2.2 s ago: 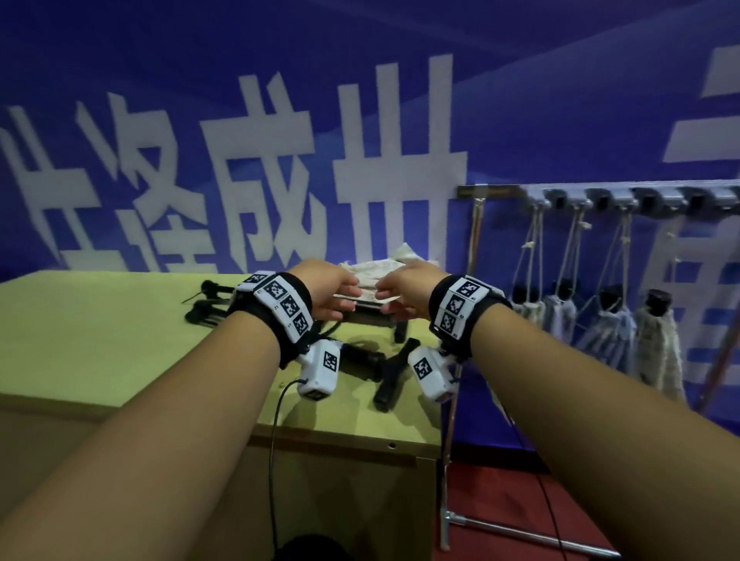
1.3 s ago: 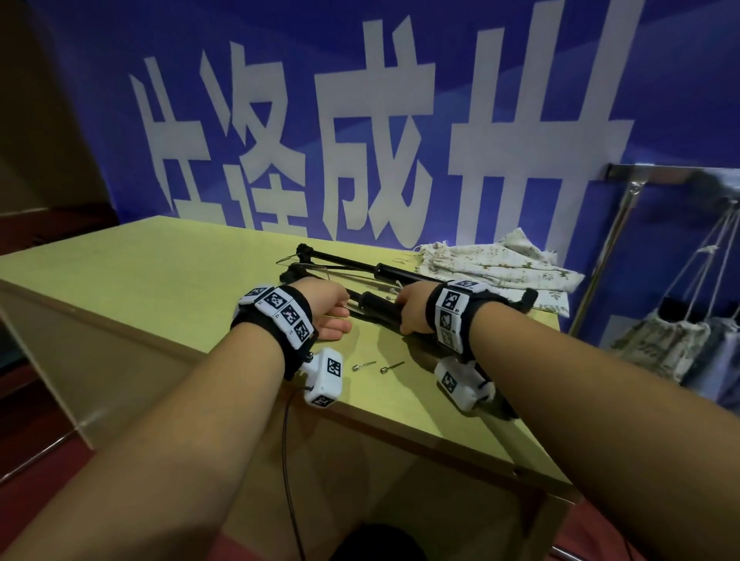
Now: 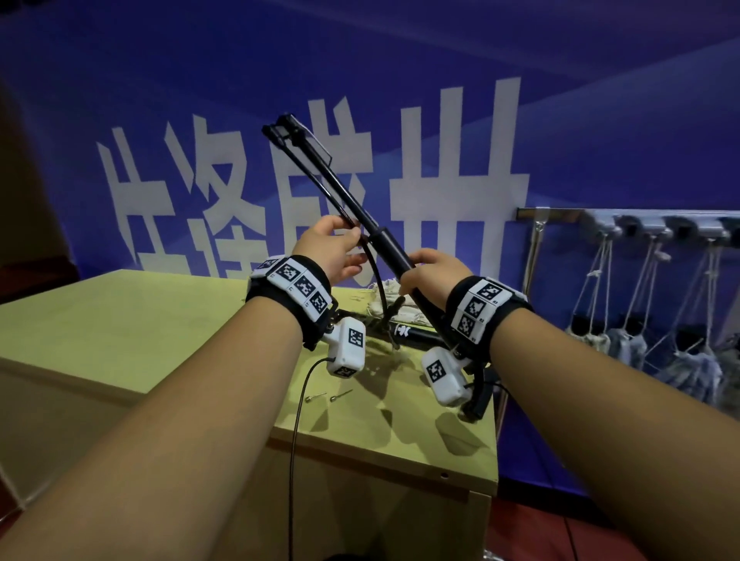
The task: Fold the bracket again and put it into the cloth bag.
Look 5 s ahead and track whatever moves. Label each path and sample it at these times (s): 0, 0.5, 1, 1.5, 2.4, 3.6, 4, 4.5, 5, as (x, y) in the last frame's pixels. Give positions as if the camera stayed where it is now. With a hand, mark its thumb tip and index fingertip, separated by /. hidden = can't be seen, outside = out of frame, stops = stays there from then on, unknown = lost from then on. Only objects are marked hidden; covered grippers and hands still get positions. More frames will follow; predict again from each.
black hand pump with hose and folding foot bracket: (391, 254) (440, 218) (403, 264) (377, 292) (407, 272) (697, 326) (687, 370) (652, 402) (648, 402)
left hand: (357, 232)/(358, 227) (387, 191)/(390, 184) (355, 239)/(365, 235) (343, 268)/(353, 263) (361, 245)/(371, 239) (586, 286)/(590, 286) (598, 351)/(608, 342) (582, 379)/(602, 369) (568, 386)/(583, 376)
right hand: (406, 290)/(398, 269) (421, 265)/(421, 239) (401, 300)/(397, 277) (388, 318)/(384, 302) (405, 294)/(406, 280) (599, 312)/(595, 329) (609, 369)/(610, 369) (589, 400)/(601, 405) (597, 404)/(609, 408)

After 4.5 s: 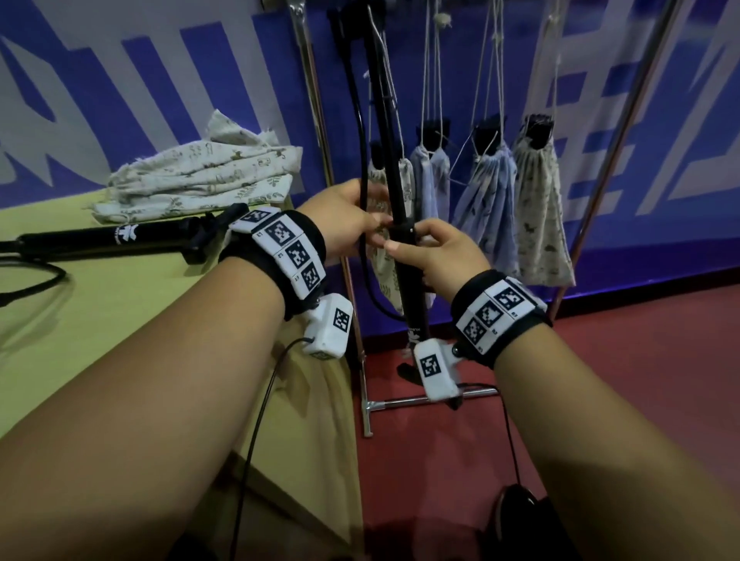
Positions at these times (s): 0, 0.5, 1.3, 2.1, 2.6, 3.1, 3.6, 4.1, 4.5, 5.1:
black hand pump with hose and folding foot bracket: (402, 226) (413, 226) (405, 228) (396, 258) (390, 264) (402, 282) (415, 301) (416, 307) (421, 312) (417, 298)
left hand: (374, 223)/(391, 202) (364, 237)/(379, 218) (383, 233)/(388, 234) (359, 178)/(338, 146) (364, 160)/(312, 89) (379, 137)/(327, 140) (397, 192)/(365, 173) (389, 185)/(356, 185) (410, 213)/(378, 217) (393, 197)/(390, 206)
right hand: (385, 246)/(401, 247) (395, 247)/(413, 246) (389, 257)/(389, 237) (372, 278)/(382, 265) (376, 291)/(377, 270) (381, 295)/(381, 270) (380, 270)/(383, 251) (377, 267)/(381, 253) (381, 254)/(384, 238) (389, 237)/(391, 234)

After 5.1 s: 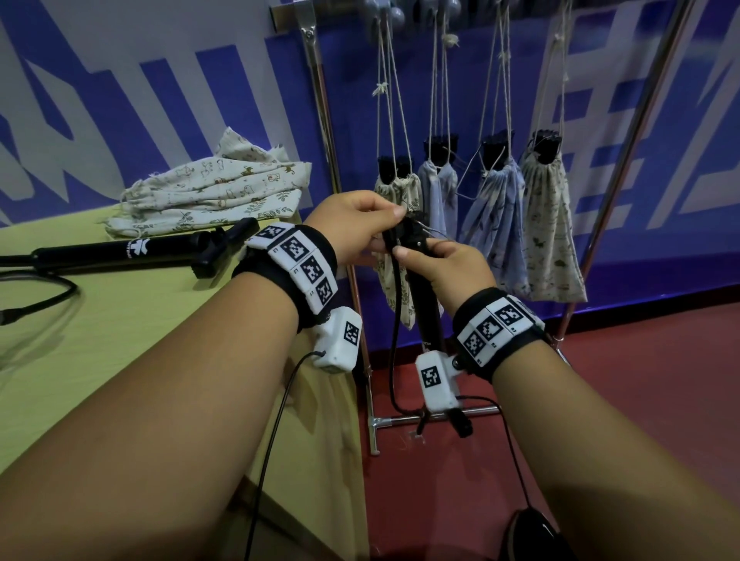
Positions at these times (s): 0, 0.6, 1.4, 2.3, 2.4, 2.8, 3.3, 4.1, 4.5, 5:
black hand pump with hose and folding foot bracket: (427, 312) (417, 282) (384, 225) (387, 220) (387, 221) (390, 217) (420, 181) (436, 183) (433, 174) (386, 208)
left hand: (402, 211)/(399, 220) (428, 291)/(421, 284) (385, 197)/(373, 209) (362, 175)/(374, 201) (359, 174)/(372, 199) (373, 215)/(375, 221) (402, 285)/(401, 275) (407, 286)/(406, 273) (407, 283)/(405, 270) (398, 294)/(397, 274)
right hand: (398, 251)/(400, 248) (406, 223)/(407, 221) (397, 277)/(392, 270) (373, 282)/(397, 262) (377, 278)/(387, 260) (406, 262)/(395, 250) (408, 219)/(405, 222) (428, 213)/(418, 224) (424, 204)/(412, 217) (395, 238)/(382, 231)

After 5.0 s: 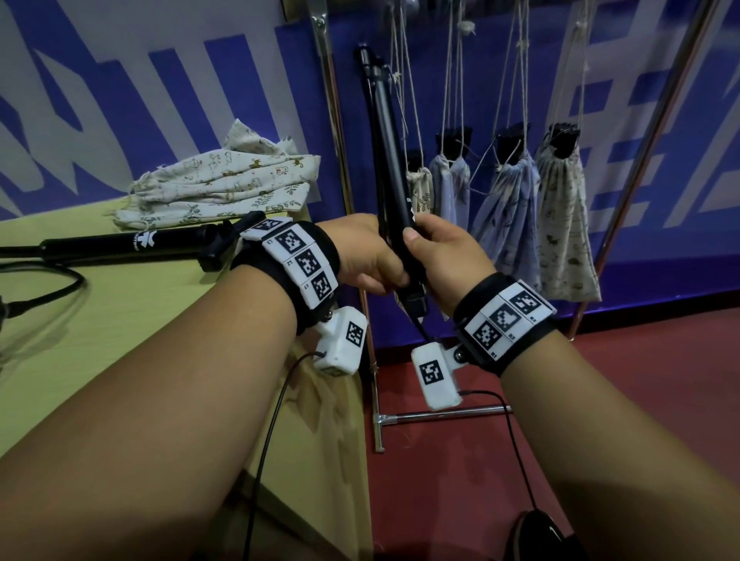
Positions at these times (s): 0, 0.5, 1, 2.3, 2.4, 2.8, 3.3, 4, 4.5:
black hand pump with hose and folding foot bracket: (397, 202) (382, 266) (381, 278) (420, 349) (420, 350) (423, 352) (424, 340) (416, 298) (324, 311)
left hand: (409, 291)/(408, 270) (386, 257)/(383, 262) (368, 250)/(370, 252) (387, 257)/(433, 202) (393, 257)/(435, 217) (407, 255)/(420, 248) (392, 242)/(399, 235) (369, 207)/(361, 198) (209, 148)/(221, 136)
right hand: (406, 233)/(392, 226) (411, 272)/(384, 248) (359, 277)/(391, 197) (401, 284)/(389, 299) (402, 285)/(388, 298) (408, 288)/(392, 300) (408, 259)/(398, 245) (358, 187)/(356, 196) (199, 89)/(227, 129)

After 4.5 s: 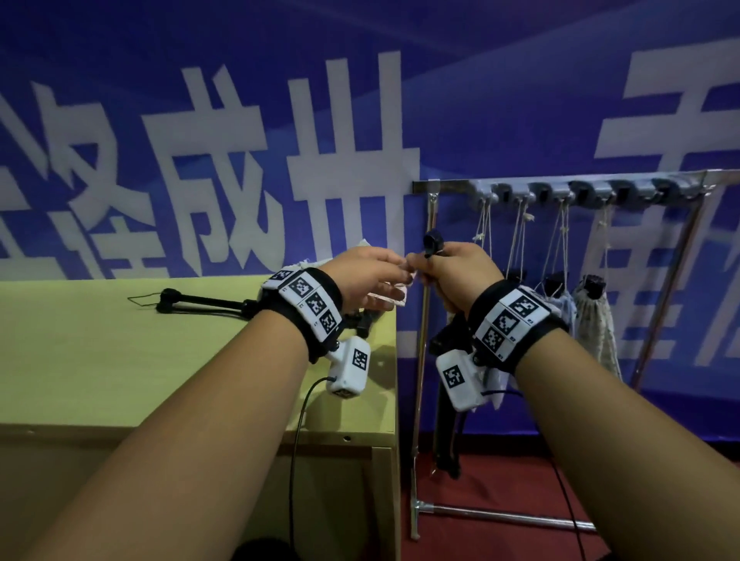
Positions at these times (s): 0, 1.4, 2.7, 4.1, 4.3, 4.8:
black hand pump with hose and folding foot bracket: (451, 370) (377, 382) (409, 385) (500, 407) stops
small metal inflation needle: hidden (208, 387) hidden (475, 328) stops
left hand: (406, 279)/(411, 274) (213, 375)/(211, 371) (324, 293)/(329, 284) (473, 313)/(476, 317) (469, 314)/(474, 318) (471, 321)/(476, 322)
right hand: (411, 256)/(416, 272) (257, 298)/(265, 310) (372, 256)/(368, 257) (501, 325)/(499, 323) (499, 326)/(496, 325) (500, 329)/(497, 329)

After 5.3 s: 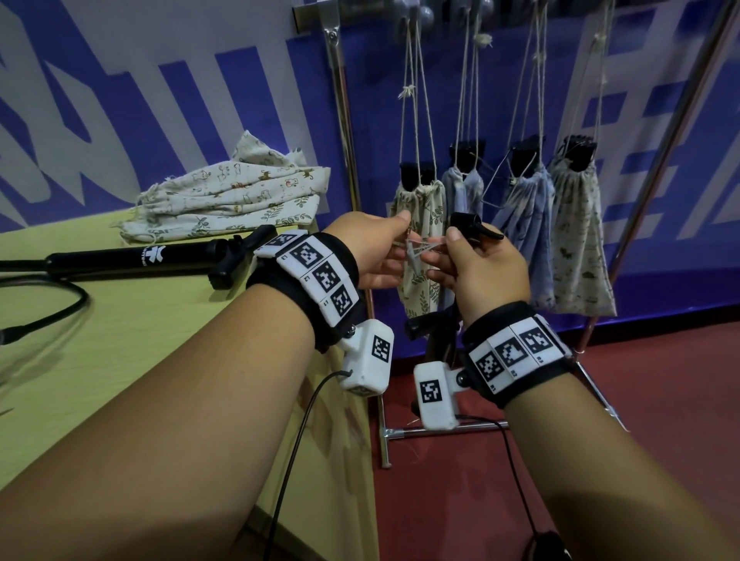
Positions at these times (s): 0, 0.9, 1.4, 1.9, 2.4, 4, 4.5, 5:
black hand pump with hose and folding foot bracket: (439, 347) (444, 345) (450, 340) (416, 349) (436, 317) (330, 230) (304, 234) (308, 235)
left hand: (409, 212)/(418, 239) (403, 223)/(408, 242) (410, 320)/(412, 325) (412, 288)/(407, 296) (401, 248)/(406, 257) (115, 101)/(139, 121) unknown
right hand: (454, 233)/(449, 229) (453, 228)/(448, 222) (446, 227)/(447, 217) (445, 249)/(443, 237) (423, 253)/(436, 210) (171, 50)/(170, 55) (176, 118)/(174, 134) (189, 140)/(192, 159)

